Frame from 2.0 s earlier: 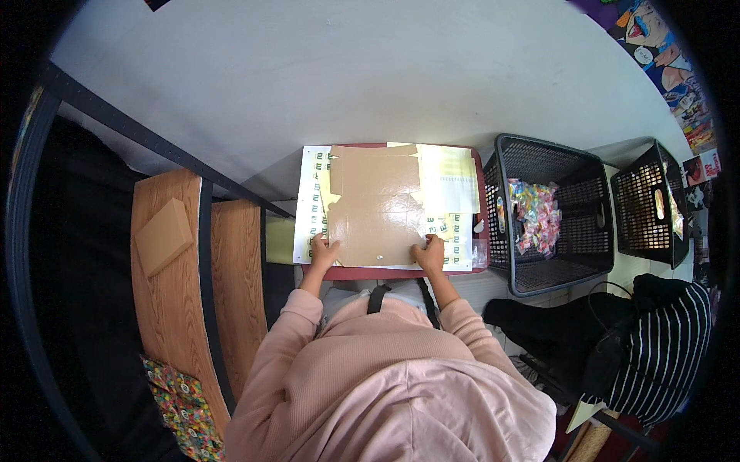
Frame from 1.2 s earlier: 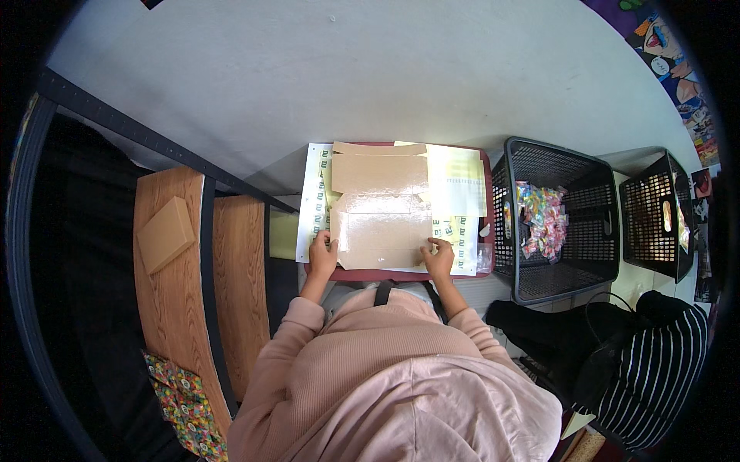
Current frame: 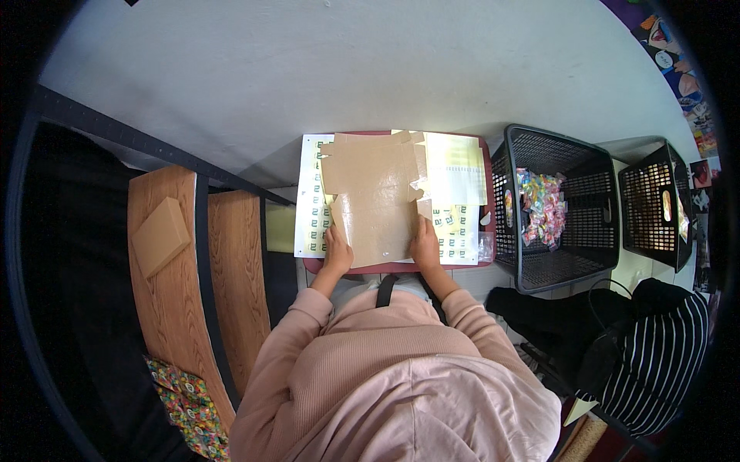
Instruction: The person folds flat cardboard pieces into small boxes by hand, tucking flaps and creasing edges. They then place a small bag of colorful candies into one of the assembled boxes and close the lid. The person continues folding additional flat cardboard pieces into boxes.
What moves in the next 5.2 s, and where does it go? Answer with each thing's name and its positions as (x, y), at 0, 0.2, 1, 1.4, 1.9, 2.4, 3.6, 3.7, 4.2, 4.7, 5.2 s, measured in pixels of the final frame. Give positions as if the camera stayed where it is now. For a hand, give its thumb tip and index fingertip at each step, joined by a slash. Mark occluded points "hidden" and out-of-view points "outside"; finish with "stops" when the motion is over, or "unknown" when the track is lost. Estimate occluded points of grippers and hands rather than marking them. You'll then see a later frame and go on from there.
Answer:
left hand: (345, 247)/(332, 223) (349, 249)/(331, 223) (364, 250)/(333, 221) (354, 242)/(332, 222) (336, 240)/(334, 235) (333, 239)/(322, 230) (357, 259)/(365, 251) (356, 259)/(365, 251) (356, 259)/(364, 251) (354, 252)/(362, 245) (356, 235)/(352, 229)
right hand: (414, 238)/(420, 215) (387, 250)/(401, 218) (382, 245)/(397, 211) (388, 242)/(400, 208) (415, 235)/(415, 213) (401, 261)/(394, 245) (481, 230)/(482, 231) (485, 232)/(486, 233) (486, 235)/(488, 234) (399, 253)/(396, 244) (396, 231)/(404, 231)

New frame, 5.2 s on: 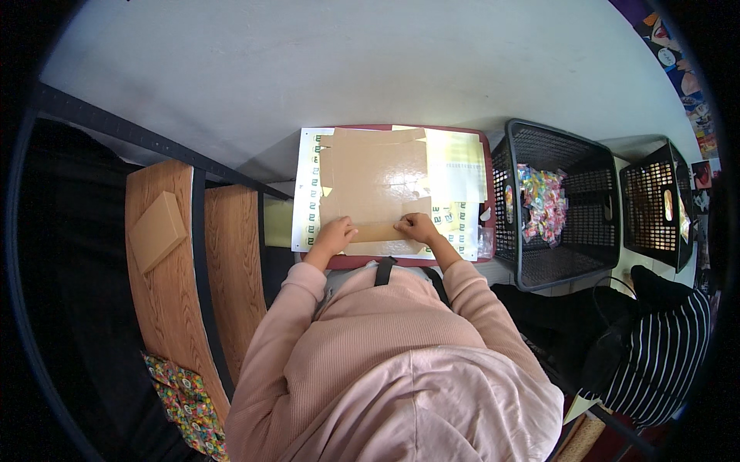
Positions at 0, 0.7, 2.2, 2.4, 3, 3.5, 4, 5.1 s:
brown cardboard box blank: (375, 188) (369, 174) (358, 79) (360, 68) (425, 65) (432, 60) (388, 179) (382, 187)
left hand: (355, 230)/(351, 224) (370, 195)/(379, 191) (385, 190)/(396, 172) (388, 187)/(397, 168) (408, 164)/(424, 163) (333, 153)/(353, 128) (332, 223)/(351, 225) (343, 217)/(337, 207)
right hand: (396, 227)/(404, 226) (404, 198)/(408, 184) (433, 190)/(422, 197) (459, 183)/(449, 183) (442, 164)/(429, 175) (445, 157)/(431, 170) (424, 254)/(450, 221) (416, 221)/(422, 222)

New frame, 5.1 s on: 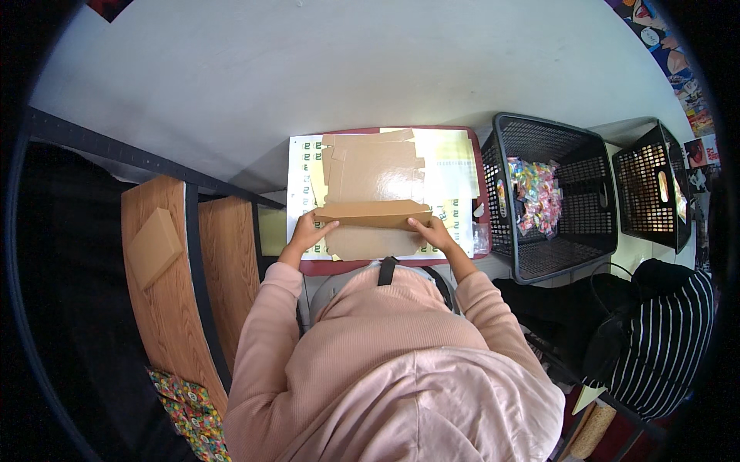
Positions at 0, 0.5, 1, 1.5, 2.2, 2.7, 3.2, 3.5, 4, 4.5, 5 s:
brown cardboard box blank: (373, 189) (374, 186) (373, 186) (371, 184) (373, 185) (373, 185) (372, 186) (374, 183) (369, 185) (366, 202) (339, 211)
left hand: (336, 223)/(329, 212) (344, 211)/(335, 209) (344, 214)/(329, 210) (371, 235)/(369, 200) (367, 229)/(369, 205) (369, 230)/(370, 205) (371, 230)/(366, 200) (371, 226)/(341, 195) (361, 211)/(343, 215) (348, 244)/(345, 229) (317, 251)/(315, 230)
right hand: (410, 221)/(416, 222) (411, 215)/(415, 219) (405, 202)/(413, 188) (402, 201)/(414, 188) unknown

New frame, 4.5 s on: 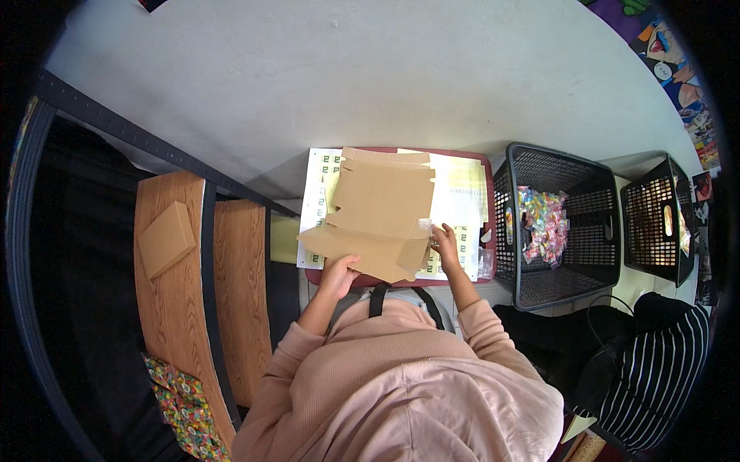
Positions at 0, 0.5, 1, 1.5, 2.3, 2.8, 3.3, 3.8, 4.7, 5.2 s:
brown cardboard box blank: (377, 219) (350, 225) (381, 212) (385, 220) (369, 220) (360, 227) (360, 222) (361, 223) (365, 223) (370, 226)
left hand: (356, 258)/(354, 243) (326, 261)/(325, 242) (331, 223)/(323, 212) (385, 257)/(388, 226) (383, 254)/(384, 219) (350, 241)/(342, 224) (373, 268)/(360, 229) (374, 269)/(362, 229) (365, 245)/(346, 220) (382, 224)/(389, 221)
right hand: (436, 226)/(441, 223) (421, 206)/(417, 213) (442, 233)/(443, 223) (440, 244)/(441, 235) (388, 220)/(387, 201) (364, 242)/(372, 214) (364, 246)/(383, 211) (370, 230)/(387, 198) (386, 280)/(395, 248) (404, 233)/(408, 221)

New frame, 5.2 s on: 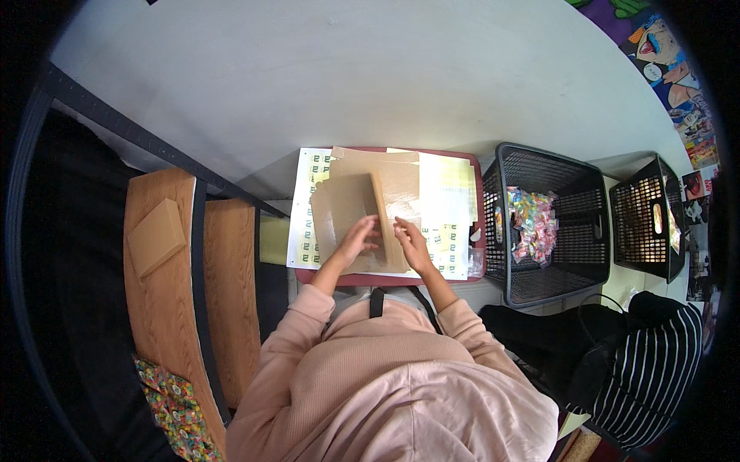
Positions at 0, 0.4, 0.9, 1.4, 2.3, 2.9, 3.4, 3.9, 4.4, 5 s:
brown cardboard box blank: (361, 224) (380, 217) (379, 217) (378, 215) (372, 217) (360, 233) (350, 252) (358, 259) (377, 249) (380, 155)
left hand: (372, 222)/(380, 219) (408, 248)/(412, 221) (402, 248)/(418, 219) unknown
right hand: (394, 231)/(399, 220) (431, 217)/(439, 211) (429, 218)/(437, 214) (430, 219)/(431, 201) (417, 212)/(424, 205) (394, 206)/(397, 204) (384, 231)/(386, 223) (418, 245)/(438, 236) (451, 227)/(464, 220) (494, 179)/(479, 162)

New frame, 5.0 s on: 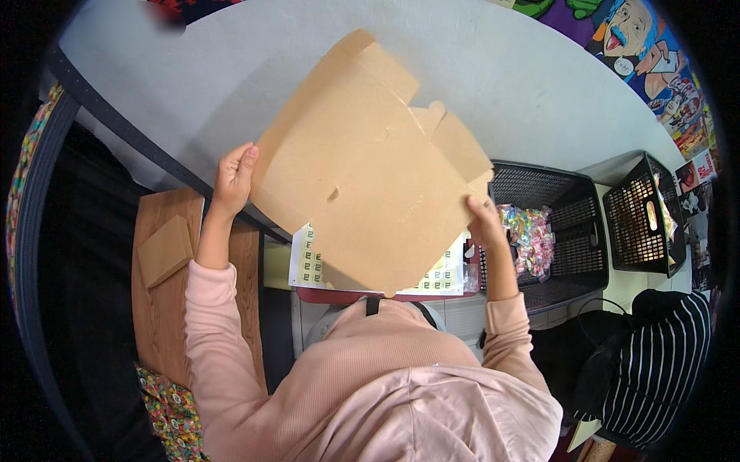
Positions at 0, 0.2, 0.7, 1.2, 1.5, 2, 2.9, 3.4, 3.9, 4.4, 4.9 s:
brown cardboard box blank: (370, 173) (363, 181) (357, 188) (354, 186) (352, 187) (344, 178) (316, 221) (316, 224) (343, 213) (352, 218) (362, 206)
left hand: (259, 149)/(256, 169) (218, 167)/(254, 156) (311, 233)/(313, 205) (312, 227)/(304, 201) (297, 226)/(297, 199) (258, 223)/(289, 201) (299, 223)/(281, 217) (282, 221)/(264, 206) (309, 224)/(294, 198) (320, 226)/(302, 194) (326, 218)/(298, 190)
right hand: (476, 191)/(463, 177) (454, 196)/(451, 181) (443, 194)/(448, 182) (473, 198)/(458, 189) (454, 202)/(436, 192) (424, 211)/(421, 193) (389, 246)/(408, 217) (352, 261)/(368, 236) (372, 222)/(387, 198) (387, 213)/(387, 204) (395, 211)/(395, 202)

